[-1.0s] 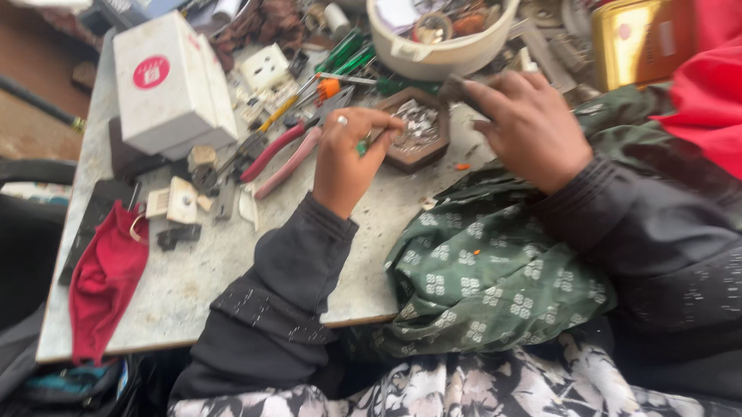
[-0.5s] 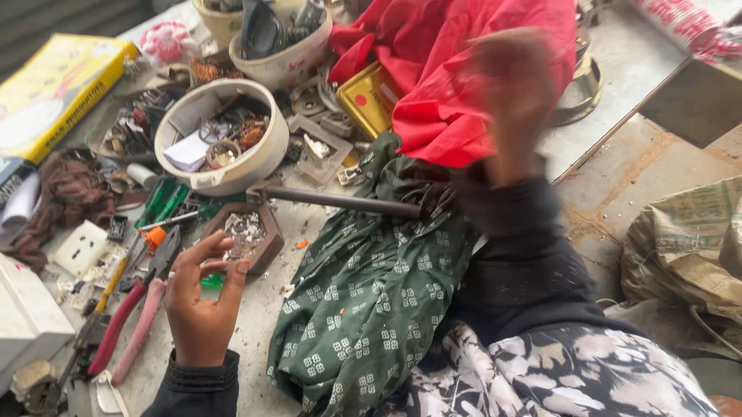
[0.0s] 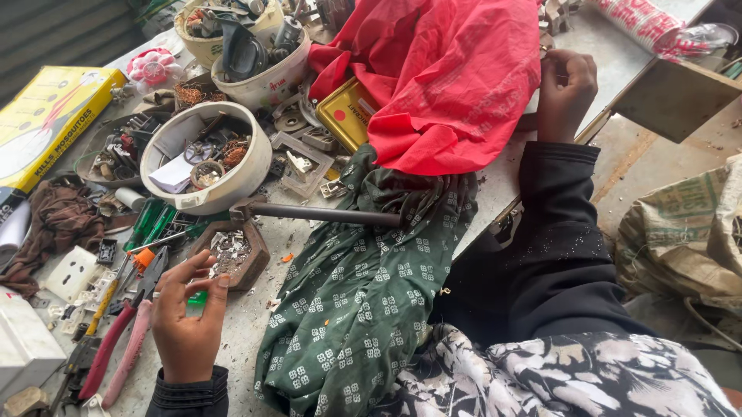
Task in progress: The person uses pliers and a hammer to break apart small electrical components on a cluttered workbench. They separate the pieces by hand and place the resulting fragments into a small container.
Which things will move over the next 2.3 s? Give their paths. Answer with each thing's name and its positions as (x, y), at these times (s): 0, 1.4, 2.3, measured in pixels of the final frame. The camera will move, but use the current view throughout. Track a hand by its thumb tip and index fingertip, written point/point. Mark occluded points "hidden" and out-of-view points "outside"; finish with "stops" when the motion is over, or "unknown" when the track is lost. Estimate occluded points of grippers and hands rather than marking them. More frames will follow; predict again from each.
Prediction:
right hand: (549, 48)/(552, 47) (543, 39)/(551, 33) (563, 27)/(572, 25)

